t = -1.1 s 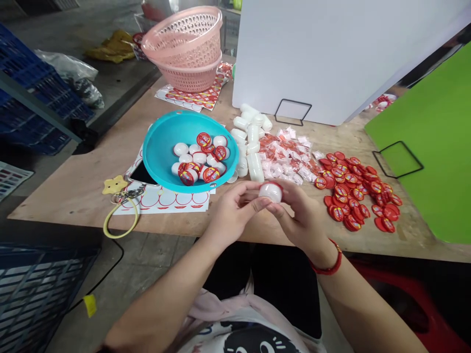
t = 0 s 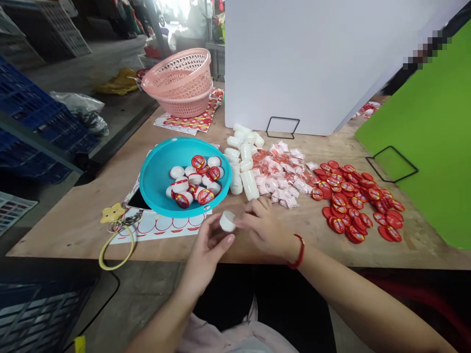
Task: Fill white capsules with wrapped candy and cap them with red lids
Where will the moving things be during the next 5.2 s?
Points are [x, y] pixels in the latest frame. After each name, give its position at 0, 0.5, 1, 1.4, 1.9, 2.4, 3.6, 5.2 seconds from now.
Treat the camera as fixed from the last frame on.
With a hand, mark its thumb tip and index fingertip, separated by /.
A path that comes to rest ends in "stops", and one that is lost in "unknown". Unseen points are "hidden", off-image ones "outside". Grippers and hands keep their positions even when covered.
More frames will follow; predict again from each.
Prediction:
white capsule cup: [227, 222] [248, 221] [251, 226] [252, 226] [253, 219] [250, 229] [261, 227] [254, 217]
wrapped candy packet: hidden hidden hidden [279, 165] [268, 211] [257, 225] hidden hidden
red capsule lid: hidden hidden hidden hidden hidden hidden [266, 232] [253, 209]
left hand: [235, 234]/[224, 217] [249, 226]/[244, 217] [253, 230]/[247, 223] [253, 230]/[248, 222] [254, 227]/[250, 211] [260, 233]/[255, 219] [268, 225]/[261, 213] [256, 224]/[250, 211]
right hand: [239, 221]/[234, 222] [271, 191]/[267, 185] [268, 173]/[268, 173] [282, 173]/[277, 163] [271, 210]/[269, 206] [261, 228]/[258, 231] [272, 243]/[262, 228] [256, 226]/[250, 212]

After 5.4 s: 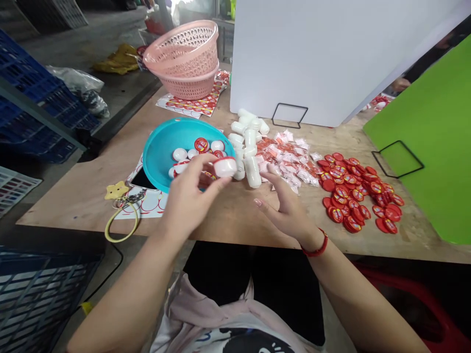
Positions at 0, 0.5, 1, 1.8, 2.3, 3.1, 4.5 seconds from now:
white capsule cup: [225, 168] [204, 164] stops
white capsule cup: hidden hidden [242, 173] [262, 201] [264, 204] [268, 210] [268, 206]
wrapped candy packet: hidden hidden hidden hidden hidden [301, 160] [289, 200]
left hand: [230, 179]/[222, 161] [234, 206]/[242, 197] [246, 199]/[234, 173] [271, 211]/[265, 190] [269, 213]/[269, 193] [271, 219]/[272, 202] [271, 215]/[274, 199]
right hand: [256, 200]/[259, 174] [239, 171]/[241, 161] [241, 177]/[247, 167] [291, 171]/[292, 167] [287, 165]/[285, 159] [297, 164]/[294, 164] [289, 198]/[290, 196]

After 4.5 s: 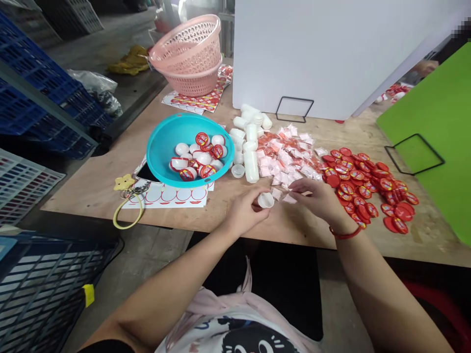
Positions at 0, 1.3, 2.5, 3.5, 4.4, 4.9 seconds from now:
wrapped candy packet: [287, 194] hidden [274, 205] hidden hidden hidden
red capsule lid: hidden hidden [350, 208] [271, 200] [269, 200] [269, 194]
left hand: [268, 209]/[271, 193] [271, 214]/[268, 208] [274, 213]/[276, 208] [275, 207]/[268, 199] [274, 207]/[273, 196] [272, 202]/[270, 198]
right hand: [287, 192]/[289, 191] [287, 164]/[283, 162] [335, 209]/[336, 202] [270, 214]/[268, 200] [264, 212]/[266, 199] [271, 203]/[270, 196]

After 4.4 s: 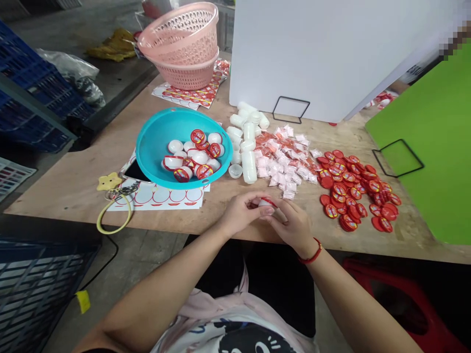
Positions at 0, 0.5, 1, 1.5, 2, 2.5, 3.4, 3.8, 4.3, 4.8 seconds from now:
white capsule cup: [266, 208] [272, 202] [267, 202] [262, 200] [261, 206] [245, 209] [242, 245] [233, 237] [240, 233] [241, 235]
red capsule lid: [269, 202] [269, 196] [265, 207] [261, 208] [250, 197] [248, 206] [243, 229] [238, 228] [240, 219] [240, 222]
left hand: [275, 210]/[272, 198] [272, 204]/[269, 200] [269, 199]/[261, 210] [257, 193]/[254, 208] [247, 208]/[250, 219] [224, 208]/[237, 201] [239, 245]/[230, 222] [247, 246]/[232, 222] [240, 234]/[232, 219] [241, 229]/[233, 219]
right hand: [264, 214]/[266, 201] [272, 205]/[269, 198] [274, 201]/[267, 200] [269, 199]/[258, 194] [275, 204]/[249, 198] [257, 210]/[242, 187] [236, 264]/[245, 229] [230, 251]/[233, 231] [237, 245]/[247, 219] [243, 242]/[241, 219]

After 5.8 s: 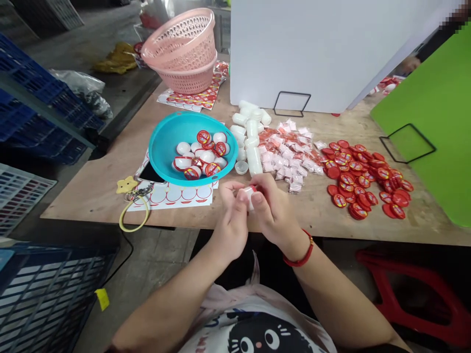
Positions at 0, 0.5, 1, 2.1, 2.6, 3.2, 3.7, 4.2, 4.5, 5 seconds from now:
white capsule cup: [241, 167] [241, 167] [242, 166] [262, 193] [265, 190] [271, 192] [270, 187] [269, 187] [270, 189] [274, 190]
wrapped candy packet: hidden hidden hidden hidden [303, 168] [287, 178] [291, 176] [271, 185] [272, 184] [275, 188]
red capsule lid: [253, 189] [256, 204] hidden hidden hidden hidden hidden hidden hidden hidden
left hand: [243, 192]/[246, 191] [244, 190]/[248, 202] [213, 160]/[197, 134] [266, 198]/[260, 188] [263, 197]/[254, 190] [274, 197]/[271, 191] [275, 193]/[274, 181] [278, 193]/[274, 181] [275, 191]/[276, 189] [279, 193]/[278, 192]
right hand: [252, 193]/[248, 189] [248, 222]/[244, 192] [243, 176]/[243, 167] [289, 153]/[295, 154] [301, 162]/[300, 161] [291, 173]/[286, 173] [296, 174]/[294, 173] [278, 179]/[276, 187] [276, 187]/[275, 172] [316, 185]/[317, 176]

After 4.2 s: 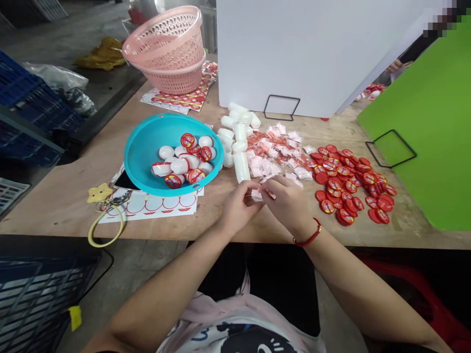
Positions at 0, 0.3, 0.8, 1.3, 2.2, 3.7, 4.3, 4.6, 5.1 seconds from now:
white capsule cup: [256, 195] [257, 197] [262, 198] [265, 202] [261, 203] [209, 154] [203, 155] stops
wrapped candy packet: [258, 193] [258, 193] [262, 196] [265, 201] hidden hidden hidden hidden hidden
red capsule lid: hidden hidden [322, 197] [326, 190] [264, 204] hidden hidden hidden hidden
stack of white capsule cups: [241, 167] [241, 167] [241, 167] [241, 167] [241, 167] hidden [244, 171] [247, 184] [256, 193]
left hand: [265, 201]/[261, 189] [263, 199]/[263, 197] [267, 201]/[265, 200] [270, 207]/[269, 207] [270, 212]/[265, 204] unknown
right hand: [265, 188]/[263, 195] [262, 196]/[261, 180] [304, 193]/[305, 184] [315, 195]/[317, 179] [275, 215]/[259, 202] [204, 158]/[206, 138] [238, 156]/[241, 156] [243, 172]/[248, 169] [260, 177]/[257, 183]

